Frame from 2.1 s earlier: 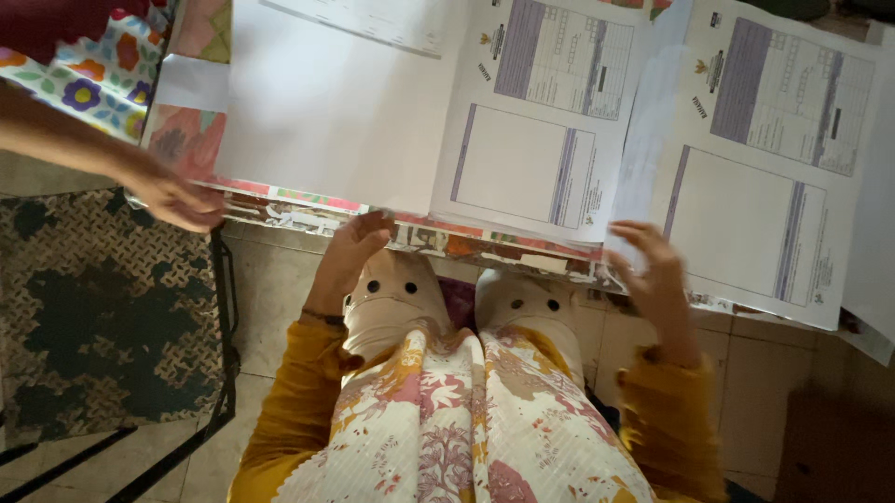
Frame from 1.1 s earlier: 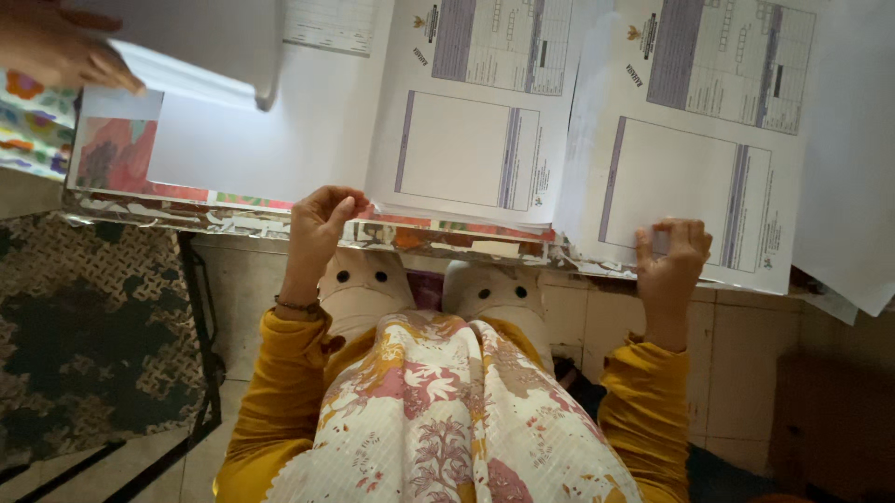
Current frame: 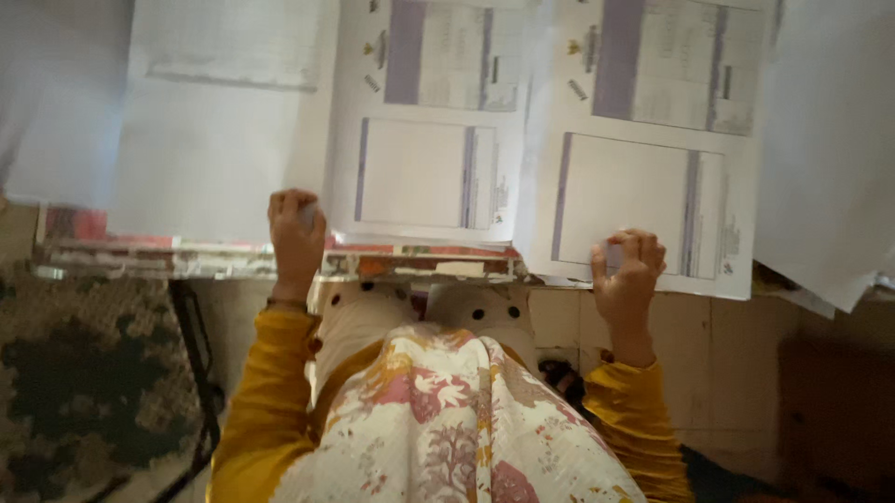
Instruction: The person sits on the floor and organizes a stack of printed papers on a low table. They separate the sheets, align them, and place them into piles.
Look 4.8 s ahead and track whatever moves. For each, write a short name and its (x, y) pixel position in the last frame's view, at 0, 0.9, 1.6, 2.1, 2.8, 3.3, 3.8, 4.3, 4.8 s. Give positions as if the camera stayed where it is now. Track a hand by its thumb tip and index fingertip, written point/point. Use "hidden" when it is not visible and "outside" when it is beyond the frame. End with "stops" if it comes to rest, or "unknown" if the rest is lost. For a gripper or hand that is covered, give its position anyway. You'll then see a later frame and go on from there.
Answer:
stack of purple printed forms: (650, 133) (640, 130) (646, 131) (659, 130) (759, 128) (797, 115) (740, 134) (664, 137) (659, 162)
left hand: (324, 212)/(316, 199) (605, 108)/(553, 67) (607, 80)/(581, 51) (609, 25)/(595, 2) outside (736, 42)/outside unknown
right hand: (598, 256)/(612, 250) (707, 135)/(766, 132) (695, 134)/(774, 127) (728, 118)/(773, 125) outside outside (880, 101)/(884, 100) (738, 100)/(739, 111) (728, 97)/(729, 134)

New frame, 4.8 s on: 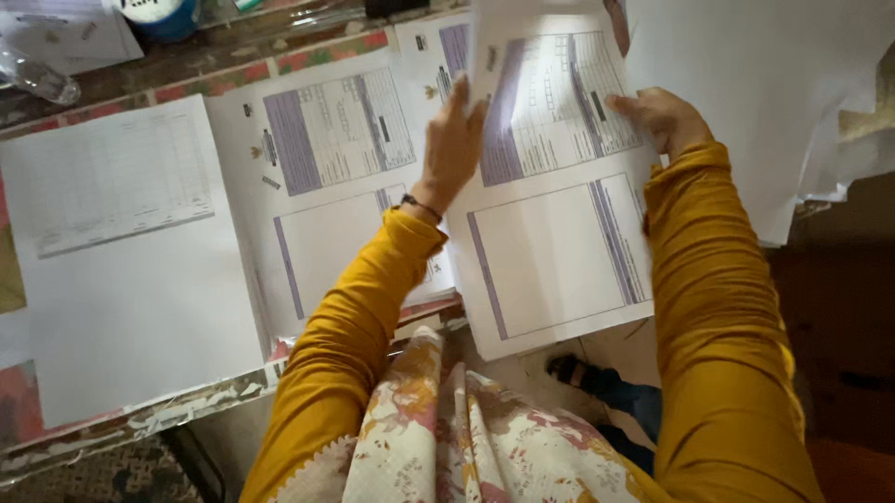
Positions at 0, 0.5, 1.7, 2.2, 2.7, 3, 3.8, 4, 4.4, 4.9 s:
stack of purple printed forms: (552, 175) (554, 192) (554, 221) (554, 222) (561, 173) stops
stack of white sheets with grey tables: (133, 254) (133, 254) (133, 254) (133, 254) (133, 254) (133, 254) (133, 254) (134, 233) (129, 239) (121, 246)
left hand: (487, 82)/(469, 51) (457, 103)/(452, 75) (459, 142)/(455, 97) (469, 171)/(431, 124) (464, 125)/(427, 65) (458, 126)/(411, 72) (39, 374)/(16, 378) (44, 371)/(49, 375) (54, 371)/(60, 364) (42, 379)/(43, 368)
right hand: (595, 91)/(614, 119) (600, 82)/(632, 108) (602, 112)/(610, 120) (609, 144)/(617, 119) (609, 92)/(633, 53) (585, 94)/(619, 80) (262, 203)/(271, 203) (186, 241)/(236, 201) (198, 237)/(233, 193) (190, 251)/(225, 196)

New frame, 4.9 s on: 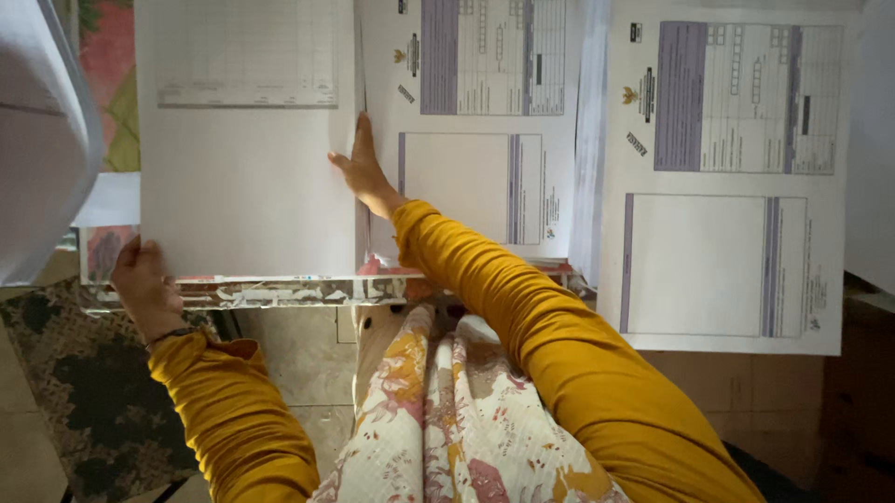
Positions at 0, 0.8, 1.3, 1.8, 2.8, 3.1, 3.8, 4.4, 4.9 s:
stack of white sheets with grey tables: (249, 123) (241, 115) (236, 108) (234, 116) (228, 125) stops
left hand: (151, 238)/(150, 226) (141, 243)/(148, 250) (144, 247)/(150, 248) (133, 238)/(139, 241) (458, 313)/(464, 313) (523, 271)/(528, 251) (622, 231)/(583, 190) (620, 229)/(585, 190) (409, 268)/(376, 235)
right hand: (319, 149)/(362, 99) (307, 215)/(353, 153) (316, 212)/(352, 147) (310, 221)/(348, 159) (672, 335)/(698, 298) (693, 332)/(716, 301) (800, 262)/(851, 258) (799, 265)/(830, 262) (579, 334)/(583, 309)

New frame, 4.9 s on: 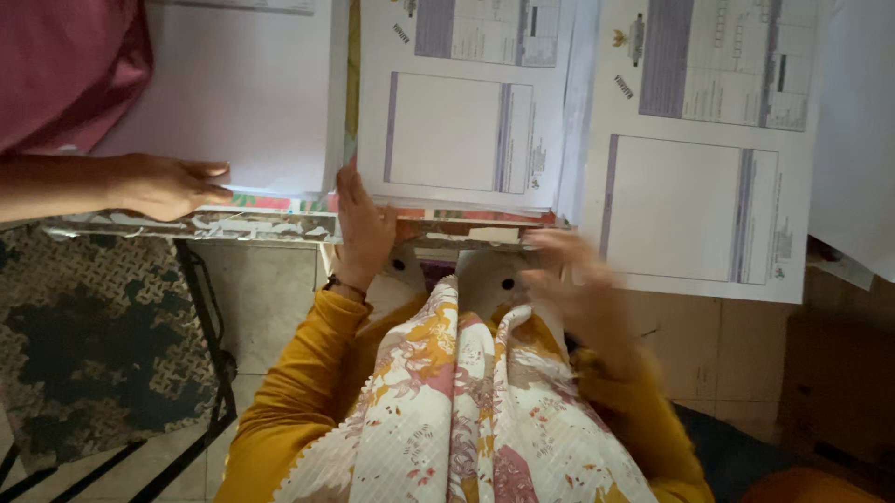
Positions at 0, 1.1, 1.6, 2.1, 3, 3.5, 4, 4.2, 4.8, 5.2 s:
white sheet with grey table: hidden hidden hidden hidden (210, 53) (208, 59) (204, 65) stops
left hand: (395, 213)/(365, 174) (389, 185)/(371, 172) (377, 181)/(363, 179) (374, 206)/(368, 210) (272, 215)/(250, 183) (265, 205)/(246, 177) (259, 196)/(246, 185) (209, 120)/(210, 130) (238, 131)/(233, 130) (253, 225)/(233, 183)
right hand: (559, 263)/(564, 239) (480, 252)/(500, 220) (474, 258)/(492, 224) (548, 278)/(559, 248) (652, 311)/(671, 276) (675, 285)/(689, 282) (661, 276)/(671, 263) (652, 277)/(670, 251) (654, 275)/(669, 249) (658, 273)/(682, 265)

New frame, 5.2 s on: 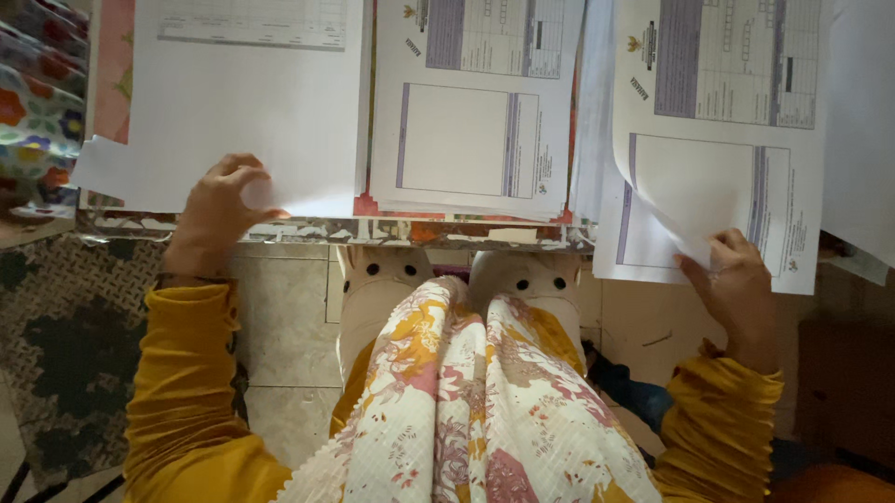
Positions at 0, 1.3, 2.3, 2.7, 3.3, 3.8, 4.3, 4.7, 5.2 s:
white sheet with grey table: (245, 77) (467, 195) hidden hidden hidden hidden hidden hidden hidden
purple printed form sheet: (717, 126) (474, 82) (476, 83) hidden hidden hidden hidden hidden hidden
white sheet with grey table: hidden (242, 84) (251, 79) (458, 89) (450, 105) (288, 119) (288, 119) hidden hidden
purple printed form sheet: hidden (710, 129) (718, 136) (718, 134) (692, 125) (511, 100) (482, 89) (470, 87) (486, 90)
white sheet with grey table: hidden hidden hidden (245, 90) (245, 90) (236, 81) (232, 78) (233, 77) (318, 73)
left hand: (285, 225)/(267, 184) (484, 216)/(486, 190) (273, 191)/(297, 158) (463, 199)/(498, 159) (501, 238)/(488, 182) (325, 233)/(303, 183) (316, 225)/(301, 190) (291, 211)/(288, 168) (352, 192)/(374, 150)
right hand: (681, 267)/(702, 261) (438, 174)/(419, 154) (645, 302)/(669, 234) (651, 308)/(663, 243) (608, 208)/(570, 190) (439, 186)/(414, 196) (432, 185)/(412, 191) (431, 189)/(401, 182) (508, 242)/(512, 197)

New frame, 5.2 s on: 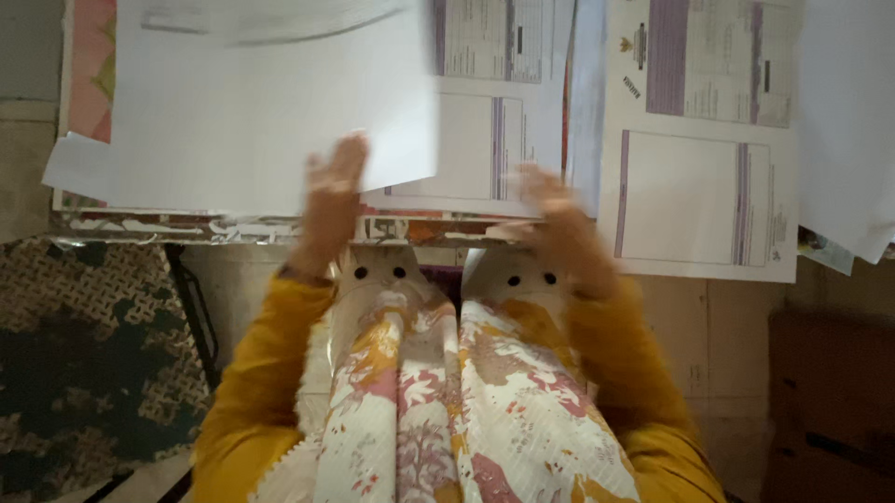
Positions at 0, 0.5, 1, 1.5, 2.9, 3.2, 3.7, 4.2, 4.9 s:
white sheet with grey table: (315, 67) (464, 84) (447, 86) (447, 86) hidden hidden hidden hidden hidden
purple printed form sheet: (702, 126) (700, 128) (701, 123) (524, 96) (455, 92) (452, 93) (457, 86) (459, 89) (467, 76)
white sheet with grey table: hidden (235, 73) (235, 73) (228, 75) (227, 73) (231, 69) (228, 61) (231, 65) (231, 40)
left hand: (345, 189)/(369, 147) (477, 203)/(496, 164) (446, 207)/(445, 189) (316, 226)/(299, 189) (301, 206)/(300, 165) (294, 208)/(290, 164) (258, 206)/(271, 167) (259, 188)/(265, 174) (233, 196)/(253, 145)
right hand: (505, 236)/(509, 192) (652, 286)/(659, 243) (670, 255)/(649, 224) (469, 172)/(432, 184) (407, 228)/(387, 166) (425, 236)/(424, 191) (435, 221)/(432, 185) (435, 223)/(434, 188) (688, 192)/(733, 141)

